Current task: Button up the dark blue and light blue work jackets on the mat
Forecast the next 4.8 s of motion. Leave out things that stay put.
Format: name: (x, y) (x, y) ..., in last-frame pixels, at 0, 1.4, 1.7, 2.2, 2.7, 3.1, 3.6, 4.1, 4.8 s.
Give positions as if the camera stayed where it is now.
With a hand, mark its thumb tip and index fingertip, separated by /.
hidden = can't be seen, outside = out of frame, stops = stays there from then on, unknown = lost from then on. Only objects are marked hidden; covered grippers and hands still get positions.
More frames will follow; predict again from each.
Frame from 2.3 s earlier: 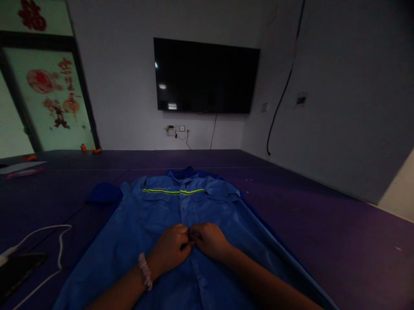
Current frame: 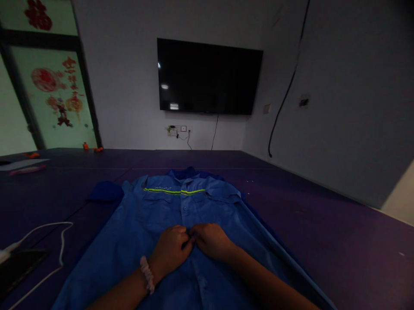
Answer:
left hand: (192, 238)/(187, 251) (191, 238)/(186, 247) (194, 244)/(187, 252) (195, 257)/(185, 257) (197, 279)/(184, 269) (196, 288)/(182, 265) (195, 277)/(181, 256) (196, 302)/(188, 284) (192, 299)/(196, 289)
right hand: (196, 239)/(189, 237) (195, 240)/(190, 237) (196, 243)/(191, 237) (195, 248)/(200, 250) (194, 268)/(205, 269) (190, 264)/(205, 265) (190, 258)/(205, 257) (205, 287)/(205, 274) (207, 301)/(214, 296)

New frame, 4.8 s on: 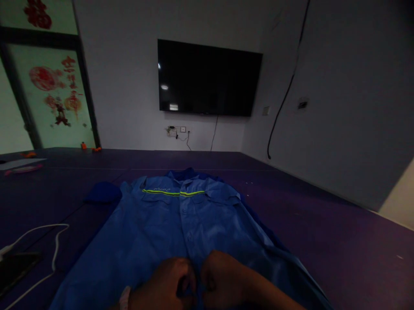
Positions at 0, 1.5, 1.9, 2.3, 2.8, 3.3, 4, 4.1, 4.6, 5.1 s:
left hand: (191, 303)/(194, 293) (194, 293)/(189, 292) (192, 296)/(189, 294) (190, 299)/(190, 297) (186, 297)/(190, 297) (187, 297)/(190, 297) (186, 297)/(191, 299) (187, 295)/(192, 297) (188, 296)/(193, 297) (182, 302)/(194, 299)
right hand: (205, 305)/(213, 300) (209, 304)/(207, 294) (203, 300)/(203, 289) (200, 295)/(204, 294) (201, 294)/(203, 297) (203, 285)/(206, 297) (207, 300)/(200, 297) stops

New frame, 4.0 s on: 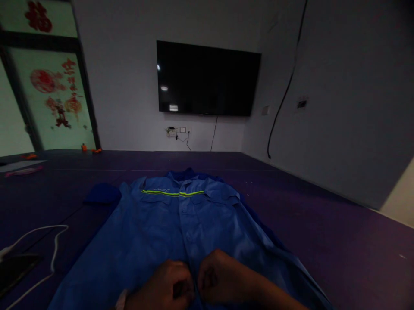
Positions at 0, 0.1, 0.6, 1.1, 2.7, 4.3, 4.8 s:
left hand: (185, 299)/(191, 301) (186, 297)/(191, 299) (187, 297)/(192, 299) (181, 304)/(193, 301) (191, 302)/(198, 294) unknown

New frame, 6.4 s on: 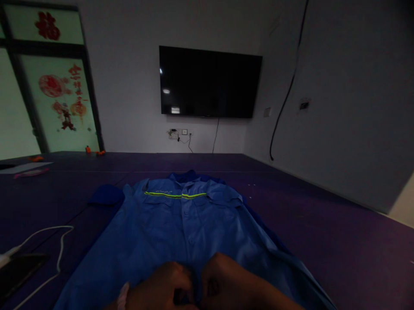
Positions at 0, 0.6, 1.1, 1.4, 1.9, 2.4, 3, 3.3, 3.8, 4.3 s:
right hand: outside/(204, 306) (206, 308)/(212, 309) outside/(208, 309) (202, 309)/(202, 301) (203, 305)/(198, 299) (203, 302)/(199, 299) (201, 299)/(196, 292) (201, 301)/(196, 297) stops

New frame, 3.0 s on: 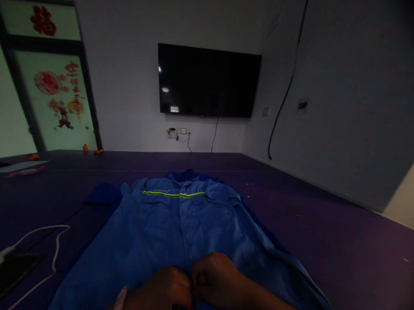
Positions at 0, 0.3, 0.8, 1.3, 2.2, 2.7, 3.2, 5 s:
right hand: (198, 297)/(193, 290) (198, 300)/(193, 296) (199, 301)/(194, 296) (199, 300)/(193, 294) (200, 300)/(195, 298) (200, 297)/(194, 297) (200, 299)/(193, 295) outside/(193, 296)

